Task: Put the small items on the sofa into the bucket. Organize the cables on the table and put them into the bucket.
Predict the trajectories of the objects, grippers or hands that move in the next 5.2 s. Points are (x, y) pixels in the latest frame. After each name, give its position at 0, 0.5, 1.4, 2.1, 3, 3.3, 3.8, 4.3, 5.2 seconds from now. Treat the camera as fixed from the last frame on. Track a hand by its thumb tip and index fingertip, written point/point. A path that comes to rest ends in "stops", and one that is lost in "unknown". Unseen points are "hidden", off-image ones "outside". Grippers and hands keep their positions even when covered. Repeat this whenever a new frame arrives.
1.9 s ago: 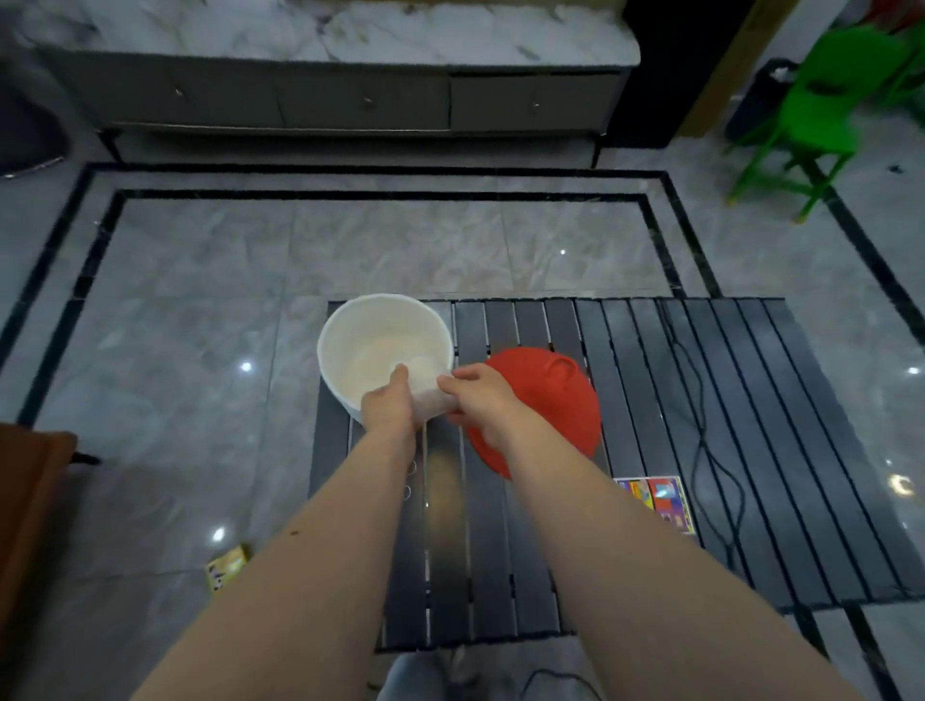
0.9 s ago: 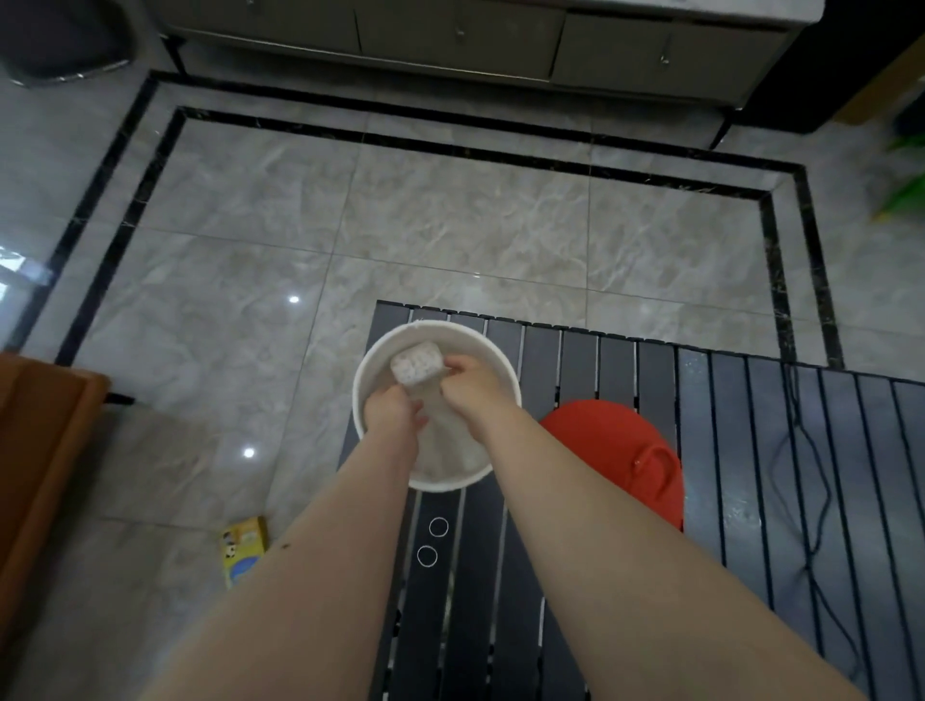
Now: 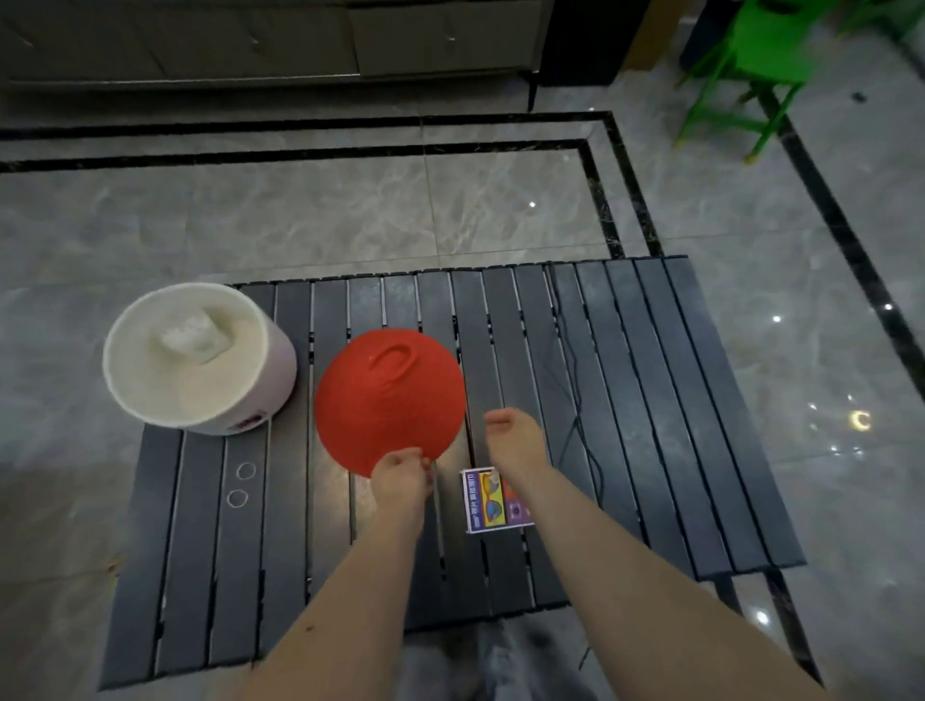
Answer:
colorful purple-topped box: (496, 499) (503, 494) (293, 385) (187, 351) (216, 330) (223, 343) stops
black cable: (577, 412) (577, 412) (577, 412) (577, 412) (577, 412) (577, 412) (577, 412) (569, 447) (518, 519)
left hand: (413, 459)/(426, 454) (483, 477)/(477, 483) (232, 377)/(244, 401) (162, 340)/(124, 331) (207, 346)/(219, 332) (276, 377)/(294, 364) (521, 491)/(538, 489) (605, 516)/(599, 515) (462, 593)/(477, 578)
right hand: (498, 434)/(484, 425) (514, 492)/(520, 485) (292, 347)/(320, 341) (204, 341)/(207, 340) (238, 335)/(223, 338) (350, 371)/(345, 368) (606, 538)/(596, 524) (604, 567)/(600, 554) (512, 557)/(502, 575)

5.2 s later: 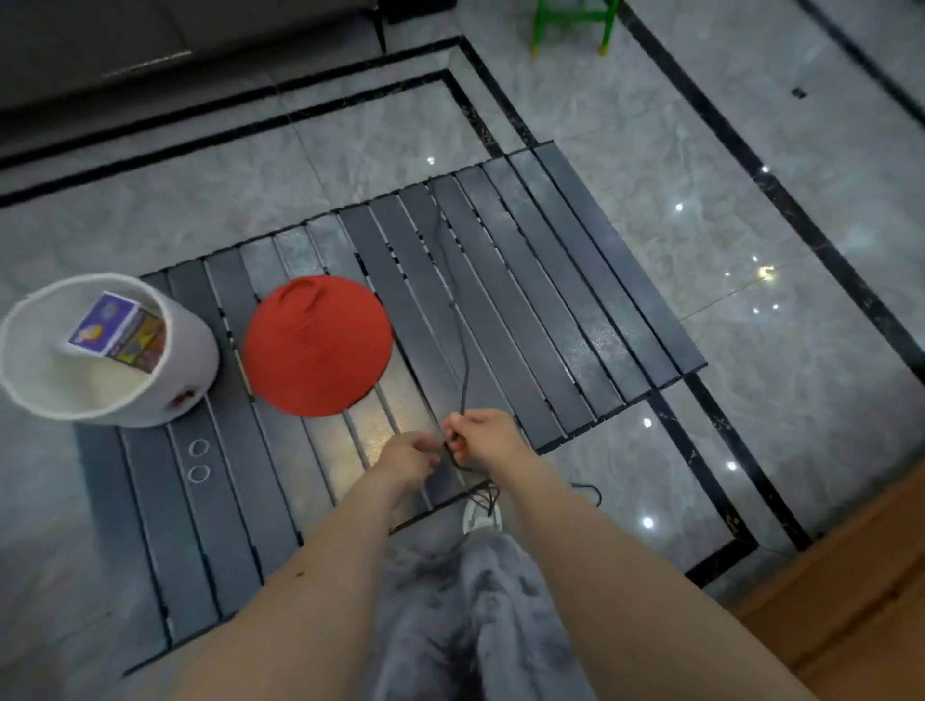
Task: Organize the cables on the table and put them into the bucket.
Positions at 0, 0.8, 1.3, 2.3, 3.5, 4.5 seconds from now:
black cable: (462, 405) (223, 462) (158, 477) outside outside (20, 411)
left hand: (423, 469)/(435, 456) (162, 533)/(173, 548) outside outside outside outside
right hand: (453, 420)/(444, 431) (297, 529)/(286, 518) (149, 621)/(160, 634) outside outside outside

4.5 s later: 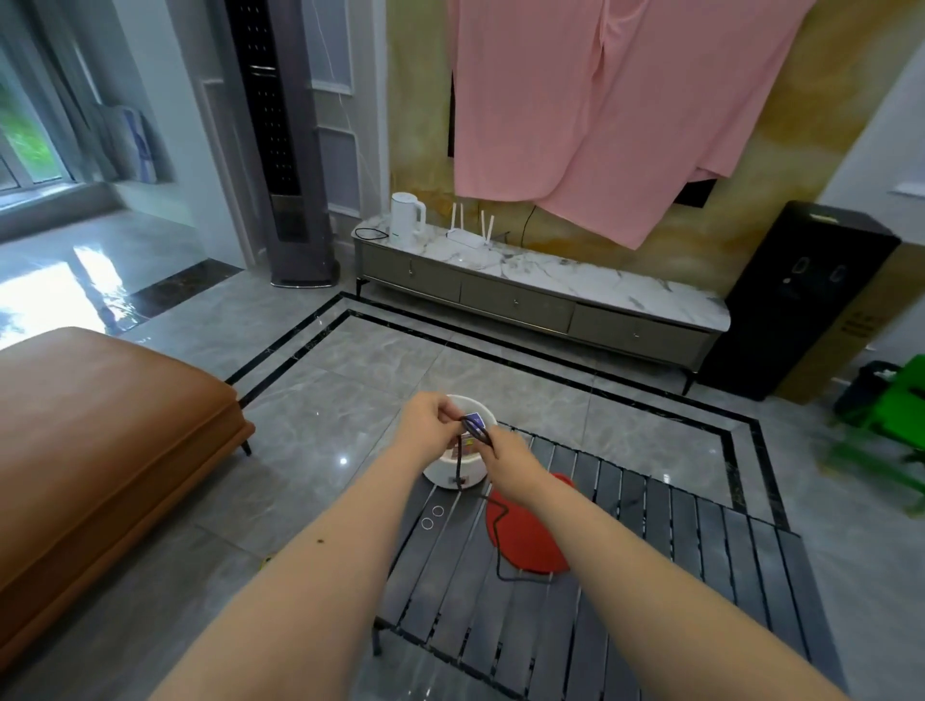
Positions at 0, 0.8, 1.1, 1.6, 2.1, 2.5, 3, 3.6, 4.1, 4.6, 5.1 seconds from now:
black cable: (474, 438) (520, 376) (538, 340) (571, 326) (580, 340) (583, 313) (599, 296) (629, 306) (609, 314) (613, 315) (629, 314)
left hand: (457, 429)/(460, 428) (516, 468)/(517, 449) (543, 414)/(537, 408) (529, 374)/(522, 378) (559, 324)/(559, 324) (570, 295)/(569, 294) (604, 379)/(592, 367) (566, 333)/(551, 339) (577, 305)/(569, 306) (599, 300)/(592, 301) (565, 354)/(569, 349)
right hand: (479, 442)/(476, 440) (516, 367)/(510, 375) (539, 325)/(532, 328) (571, 314)/(564, 320) (585, 344)/(569, 352) (567, 326)/(563, 335) (587, 288)/(581, 300) (618, 301)/(620, 306) (607, 312)/(599, 324) (598, 323)/(607, 331) (617, 314)/(614, 325)

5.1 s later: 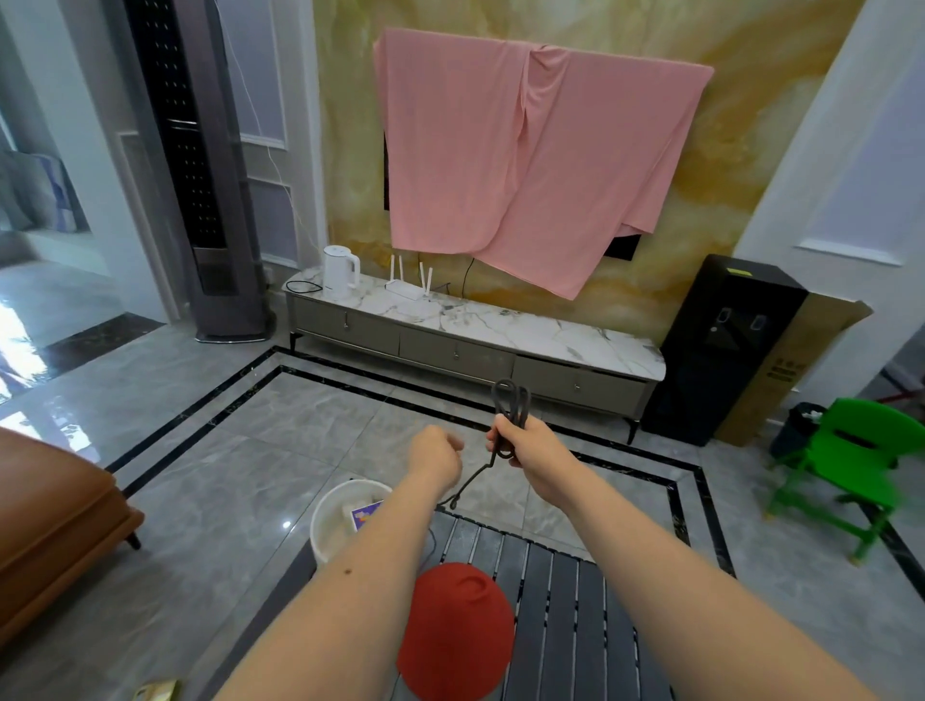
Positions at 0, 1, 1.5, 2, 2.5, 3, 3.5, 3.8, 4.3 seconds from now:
black cable: (509, 416) (597, 439) (598, 434) (602, 426) (605, 440) (595, 421) (569, 413) (561, 410) (558, 438)
left hand: (450, 455)/(458, 446) (579, 415)/(573, 416) (568, 429)/(571, 425) (538, 486)/(533, 487) (539, 434)/(535, 437) (576, 383)/(577, 391) (504, 457)/(512, 456) (505, 470)/(496, 473) (528, 419)/(525, 418)
right hand: (497, 415)/(491, 431) (595, 450)/(588, 449) (580, 448)/(581, 454) (587, 428)/(575, 433) (596, 445)/(590, 448) (577, 436)/(576, 435) (553, 422)/(547, 424) (546, 417)/(540, 417) (545, 455)/(547, 456)

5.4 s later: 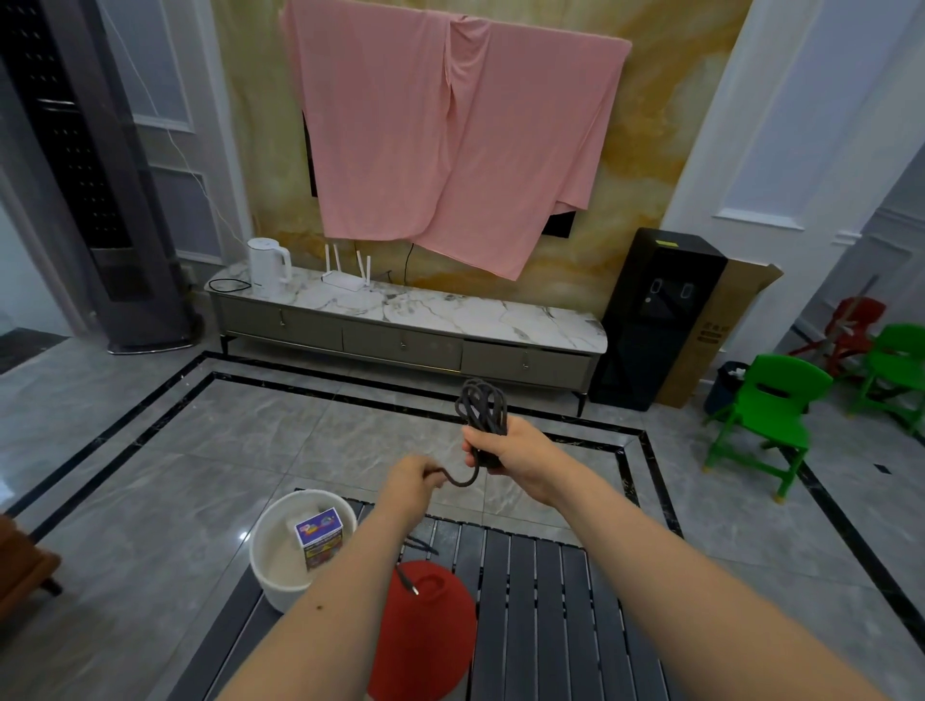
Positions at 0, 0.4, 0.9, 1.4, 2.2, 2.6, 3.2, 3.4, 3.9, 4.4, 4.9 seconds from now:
black cable: (484, 416) (478, 438) (474, 432) (478, 434) (475, 443) (491, 450) (479, 474) (476, 479) (448, 527) (373, 610) (333, 637)
left hand: (444, 479)/(445, 493) (441, 427)/(436, 425) (451, 409)/(449, 406) (445, 473)/(452, 476) (451, 496)/(454, 507) (430, 480)/(429, 481) (453, 457)/(452, 457) (448, 457)/(449, 464) (416, 523)/(411, 523) (334, 611)/(336, 608) (281, 668)/(280, 657)
right hand: (461, 431)/(463, 435) (465, 456)/(468, 460) (452, 453)/(452, 446) (458, 457)/(451, 455) (451, 465)/(446, 467) (469, 468)/(474, 478) (451, 503)/(462, 493) (453, 497)/(461, 496) (426, 552)/(433, 553) (358, 650)/(363, 638) (319, 665)/(322, 660)

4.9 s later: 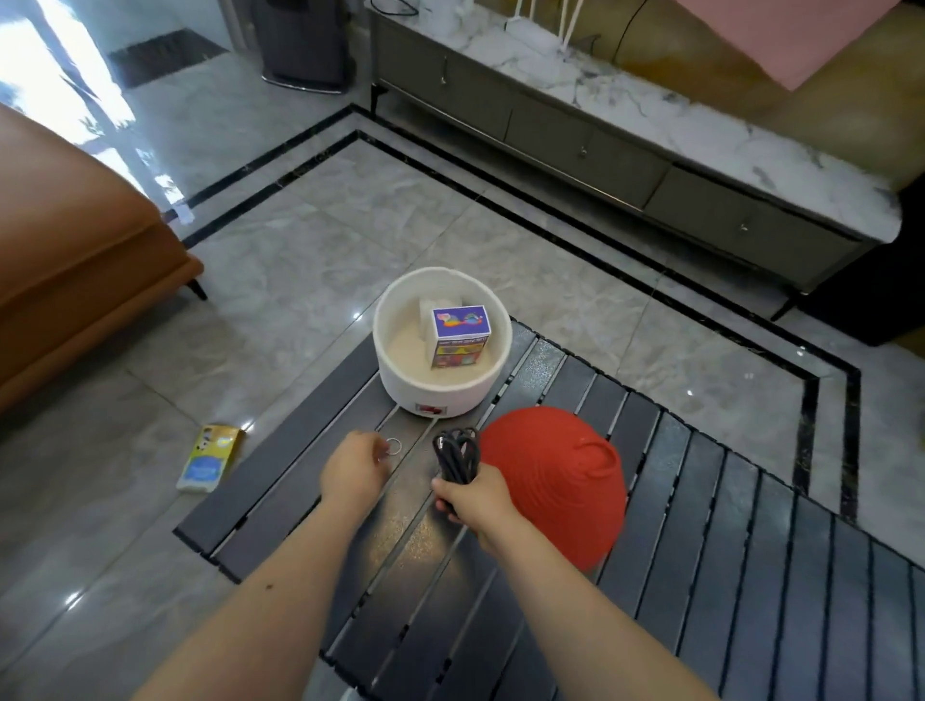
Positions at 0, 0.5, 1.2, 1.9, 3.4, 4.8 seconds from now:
black cable: (457, 463) (469, 449) (510, 263) (435, 210) (418, 142) (419, 110)
white rubber band: (393, 445) (407, 445) (440, 332) (374, 278) (389, 65) outside
left hand: (386, 462)/(386, 450) (410, 435)/(406, 441) (432, 335)/(425, 328) (353, 277)/(366, 276) (452, 104)/outside (439, 7)/outside
right hand: (434, 485)/(440, 483) (440, 474)/(447, 466) (454, 324)/(472, 313) (400, 293)/(395, 264) (449, 214)/(450, 219) (480, 191)/(485, 201)

